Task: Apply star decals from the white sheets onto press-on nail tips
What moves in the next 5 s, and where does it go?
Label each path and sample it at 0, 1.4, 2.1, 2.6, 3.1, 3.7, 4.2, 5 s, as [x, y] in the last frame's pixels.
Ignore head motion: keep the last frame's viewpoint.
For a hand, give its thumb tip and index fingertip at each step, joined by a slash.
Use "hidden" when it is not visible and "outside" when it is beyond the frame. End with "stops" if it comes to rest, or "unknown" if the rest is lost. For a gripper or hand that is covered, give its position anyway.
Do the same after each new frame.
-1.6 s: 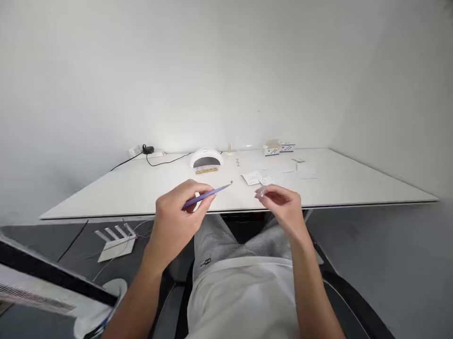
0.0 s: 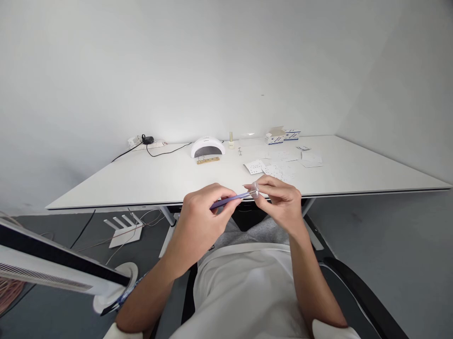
purple tweezers: [231, 199] [231, 199] [231, 199] [230, 198] [227, 199] [219, 196] [220, 196] [236, 202]
left hand: [236, 199]/[237, 203] [237, 201]/[237, 205] [236, 201]/[236, 204] [236, 199]/[237, 202] [233, 197]/[235, 200] [233, 199]/[241, 191] [231, 198]/[240, 194] [237, 204]/[237, 207]

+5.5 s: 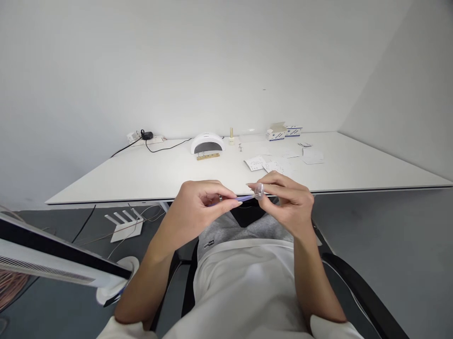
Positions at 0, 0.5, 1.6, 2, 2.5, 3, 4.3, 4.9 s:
purple tweezers: [239, 199] [239, 199] [238, 200] [238, 201] [220, 187] [229, 196] stops
left hand: [239, 200]/[239, 204] [238, 201]/[235, 204] [238, 201]/[234, 207] [237, 202]/[234, 208] [225, 188]/[229, 190] [232, 198]/[240, 195] [239, 200]/[239, 203] [239, 200]/[239, 204]
right hand: [259, 192]/[250, 187] [258, 193]/[248, 187] [261, 190]/[250, 185] [260, 190]/[251, 185] [259, 196]/[251, 191] [261, 193]/[259, 187] [266, 185]/[260, 180] [263, 186]/[260, 182]

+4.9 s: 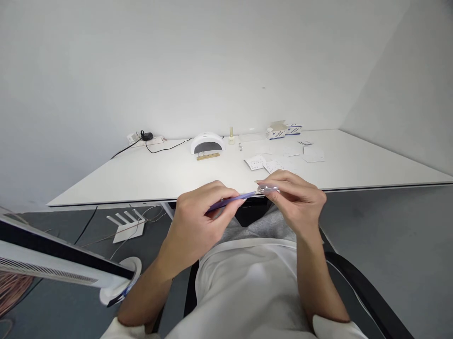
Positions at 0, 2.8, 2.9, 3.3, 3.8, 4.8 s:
purple tweezers: [229, 200] [170, 202] [171, 201] [171, 192] [178, 189] [180, 181]
press-on nail tip on small metal stand: [265, 189] [243, 200] [243, 199] [242, 203] [240, 209] [240, 204]
left hand: [239, 202]/[239, 205] [192, 189]/[203, 195] unknown
right hand: [264, 187]/[260, 183] [244, 202]/[236, 199] [244, 202]/[236, 198] [243, 205]/[234, 202] stops

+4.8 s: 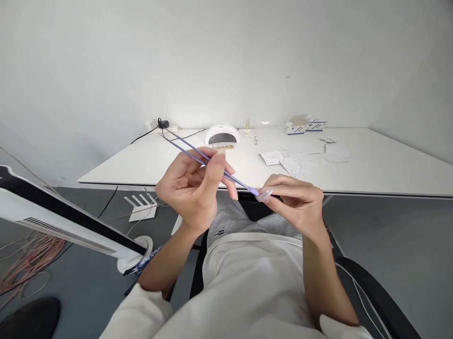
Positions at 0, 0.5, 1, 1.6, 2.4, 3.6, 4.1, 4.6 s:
purple tweezers: [211, 164] [209, 163] [207, 164] [211, 164] [211, 163] [196, 162] [186, 152] [184, 151]
press-on nail tip on small metal stand: hidden hidden hidden hidden hidden hidden [265, 171] [257, 175]
left hand: [222, 152]/[221, 161] [226, 155]/[226, 169] [221, 152]/[222, 164] [222, 153]/[222, 161] [222, 151]/[222, 162] [211, 147]/[208, 161] [206, 136]/[198, 156] [197, 134]/[196, 152]
right hand: [263, 198]/[259, 193] [262, 198]/[258, 191] [262, 195]/[259, 191] [259, 200]/[255, 195] [263, 193]/[261, 191] [262, 189]/[259, 183] [258, 175]/[258, 175] [252, 179]/[252, 179]

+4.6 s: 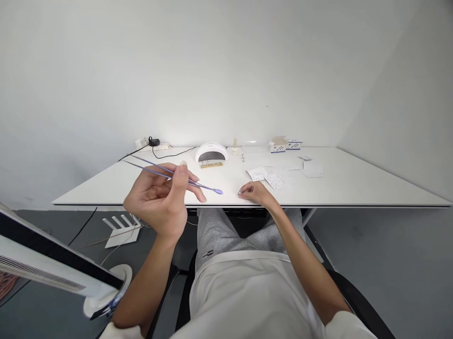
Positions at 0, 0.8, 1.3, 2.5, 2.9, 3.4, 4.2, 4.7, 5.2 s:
purple tweezers: [174, 176] [168, 173] [174, 166] [227, 182] [247, 202] [244, 203] [246, 203] stops
white star decal sheet: [275, 180] [275, 180] [275, 180] [268, 176] [254, 188] stops
left hand: [186, 162]/[185, 176] [182, 161]/[182, 174] [192, 159]/[188, 167] [234, 186]/[237, 185] [253, 205]/[237, 216] stops
right hand: [240, 196]/[240, 195] [241, 196]/[242, 194] [285, 173]/[281, 173] [276, 180]/[275, 174] [269, 192]/[263, 192] [258, 192]/[256, 189] [263, 185]/[262, 194] [264, 186]/[261, 192] [263, 185]/[256, 188]

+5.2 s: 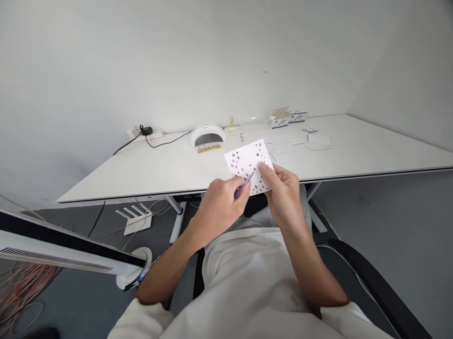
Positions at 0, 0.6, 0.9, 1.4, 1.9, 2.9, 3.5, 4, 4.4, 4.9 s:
purple tweezers: [244, 184] [244, 184] [244, 183] [244, 183] [235, 169] [229, 175] [229, 175] [227, 174] [230, 176] [229, 178]
left hand: [249, 185]/[233, 199] [249, 184]/[232, 198] [250, 184]/[233, 198] [250, 183]/[233, 198] [241, 176]/[247, 161] [230, 176]/[241, 174] [233, 176]/[241, 174] [235, 174]/[240, 171] [239, 176]/[243, 171] [239, 177]/[243, 174]

